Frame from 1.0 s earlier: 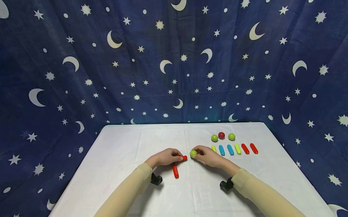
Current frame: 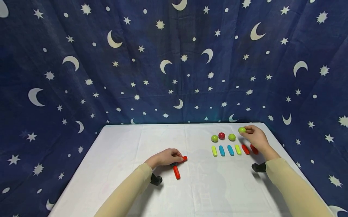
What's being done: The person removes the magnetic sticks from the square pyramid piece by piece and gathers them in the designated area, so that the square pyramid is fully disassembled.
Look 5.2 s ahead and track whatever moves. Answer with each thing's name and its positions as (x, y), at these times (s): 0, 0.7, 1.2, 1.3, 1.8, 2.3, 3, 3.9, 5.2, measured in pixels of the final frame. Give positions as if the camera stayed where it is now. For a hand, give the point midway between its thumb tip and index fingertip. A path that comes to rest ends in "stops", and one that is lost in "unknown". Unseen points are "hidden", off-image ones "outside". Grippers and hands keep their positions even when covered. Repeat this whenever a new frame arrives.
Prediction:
green magnetic ball: (242, 130) (242, 137) stops
red magnetic stick: (183, 159) (183, 159) (183, 159) (183, 159) (186, 160) (186, 161) (188, 159) (187, 157) (261, 139)
dark blue magnetic ball: (174, 164) (174, 164) (174, 164) (174, 164) (176, 162) (177, 161) (179, 159) stops
right hand: (245, 131) (246, 138) (245, 138) (245, 137) (238, 125) (196, 149) (187, 162) (188, 160) (265, 137)

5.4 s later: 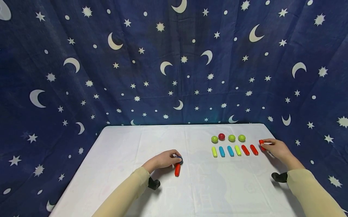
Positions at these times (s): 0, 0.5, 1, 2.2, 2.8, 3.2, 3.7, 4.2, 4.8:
dark blue magnetic ball: (179, 160) (180, 161) (180, 161) (187, 161) (189, 163) (189, 162) (190, 162) (212, 141) (249, 129)
right hand: (266, 144) (266, 147) (265, 148) (227, 138) (188, 163) (188, 163) (189, 163) (213, 141) (252, 129)

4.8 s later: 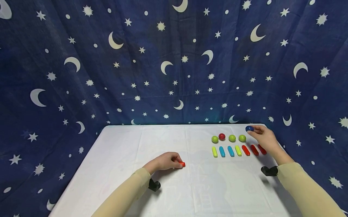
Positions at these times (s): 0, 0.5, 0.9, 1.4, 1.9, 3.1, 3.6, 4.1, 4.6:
red magnetic stick: (181, 164) (181, 164) (181, 164) (181, 164) (181, 164) (181, 165) (180, 165) (198, 156) (204, 154)
dark blue magnetic ball: (250, 130) (254, 135) (252, 138) stops
left hand: (183, 167) (182, 167) (182, 167) (182, 167) (182, 167) (182, 168) (181, 168) (199, 158) (205, 156)
right hand: (253, 129) (258, 136) (256, 140) (256, 140) (256, 140) (232, 132) (195, 158) (202, 180) (213, 182)

